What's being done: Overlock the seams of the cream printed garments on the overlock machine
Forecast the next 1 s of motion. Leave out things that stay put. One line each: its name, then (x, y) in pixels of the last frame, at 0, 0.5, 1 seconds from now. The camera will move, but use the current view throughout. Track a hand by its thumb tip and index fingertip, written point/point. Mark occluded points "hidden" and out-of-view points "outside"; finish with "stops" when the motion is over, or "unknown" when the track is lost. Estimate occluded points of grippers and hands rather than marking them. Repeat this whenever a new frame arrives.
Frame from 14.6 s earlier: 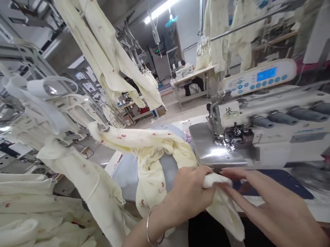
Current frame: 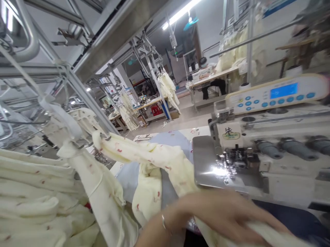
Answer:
cream printed garment: (162, 159) (151, 162) (163, 163)
left hand: (259, 231)/(286, 229) (154, 187)/(150, 185) (166, 138)/(169, 136)

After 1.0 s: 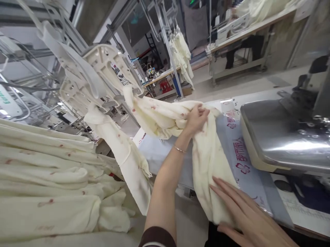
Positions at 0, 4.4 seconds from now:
cream printed garment: (200, 137) (242, 120)
left hand: (203, 107)/(204, 106) (314, 132)/(291, 132)
right hand: (222, 215)/(213, 188) outside

